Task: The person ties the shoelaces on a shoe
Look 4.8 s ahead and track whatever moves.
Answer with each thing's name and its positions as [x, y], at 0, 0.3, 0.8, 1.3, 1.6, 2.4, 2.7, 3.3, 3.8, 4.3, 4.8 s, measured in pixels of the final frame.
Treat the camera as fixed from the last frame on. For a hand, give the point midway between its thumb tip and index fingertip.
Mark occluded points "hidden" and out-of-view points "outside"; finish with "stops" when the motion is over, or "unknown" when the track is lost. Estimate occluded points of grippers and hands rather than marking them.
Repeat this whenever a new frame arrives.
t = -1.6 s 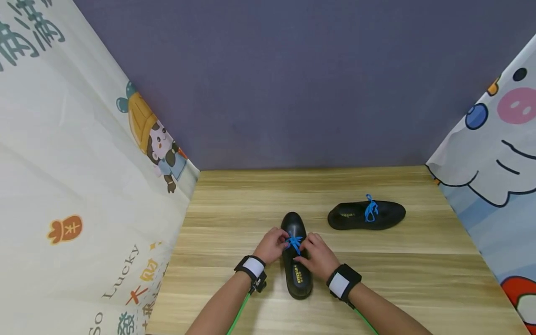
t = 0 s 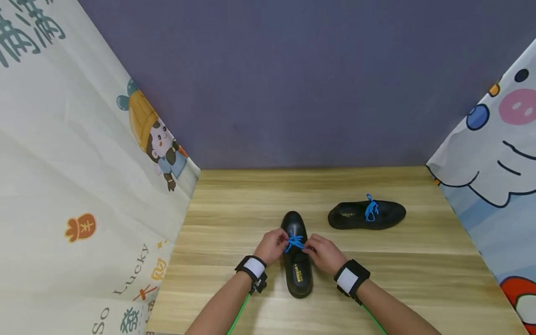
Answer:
left hand: [291, 244] [294, 244] [293, 243] [292, 246] [290, 245] [284, 246] [281, 247] [278, 248] [279, 248] [283, 235] [296, 240]
right hand: [306, 253] [311, 255] [312, 242] [307, 249] [307, 247] [312, 246] [314, 247] [316, 248] [315, 247] [310, 241] [303, 258]

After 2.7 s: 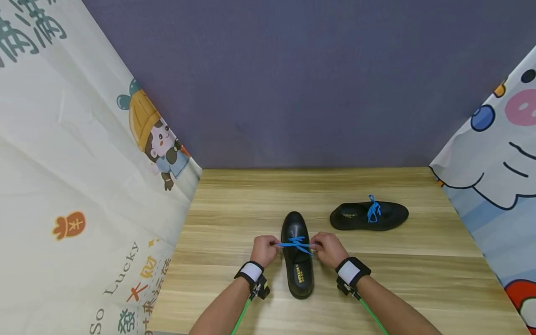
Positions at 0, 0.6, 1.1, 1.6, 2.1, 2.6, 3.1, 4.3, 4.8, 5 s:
left hand: [282, 248] [279, 248] [280, 249] [285, 235] [297, 241] [295, 238] [292, 233] [291, 244] stops
right hand: [315, 248] [317, 249] [317, 248] [311, 242] [304, 259] [306, 257] [308, 264] [306, 251] stops

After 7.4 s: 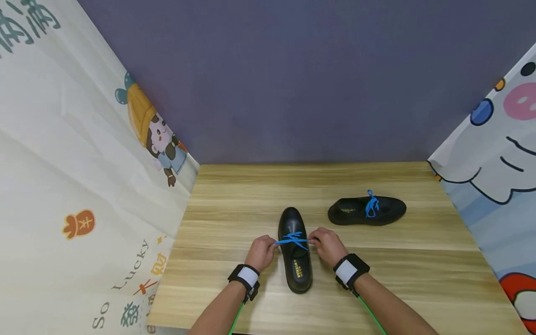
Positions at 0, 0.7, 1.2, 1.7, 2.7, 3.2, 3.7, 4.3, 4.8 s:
black leather shoe: [295, 250] [295, 250] [295, 247] [294, 242] [296, 223] [303, 207] [312, 198] [325, 192] [332, 190]
blue shoelace: [294, 240] [295, 238] [296, 239] [294, 235] [294, 216] [303, 201] [312, 192] [325, 187] [332, 186]
left hand: [280, 247] [300, 254] [318, 267] [312, 261] [301, 241] [302, 223] [308, 215] [315, 208] [326, 210]
right hand: [313, 243] [322, 234] [333, 229] [350, 217] [351, 223] [352, 226] stops

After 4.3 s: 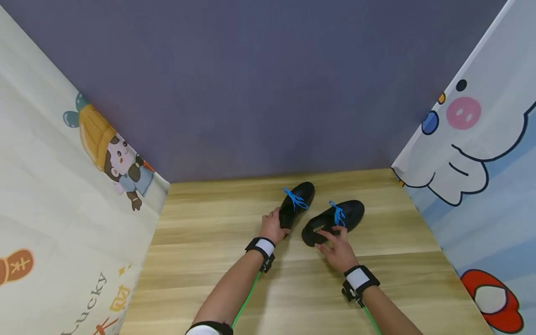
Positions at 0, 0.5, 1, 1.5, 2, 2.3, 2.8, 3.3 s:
black leather shoe: [296, 204] [302, 201] [302, 202] [308, 200] [317, 199] stops
blue shoelace: [296, 199] [303, 197] [303, 195] [309, 194] [318, 194] stops
left hand: [287, 220] [297, 222] [301, 226] [303, 223] [304, 215] [302, 211] [299, 208] [299, 206]

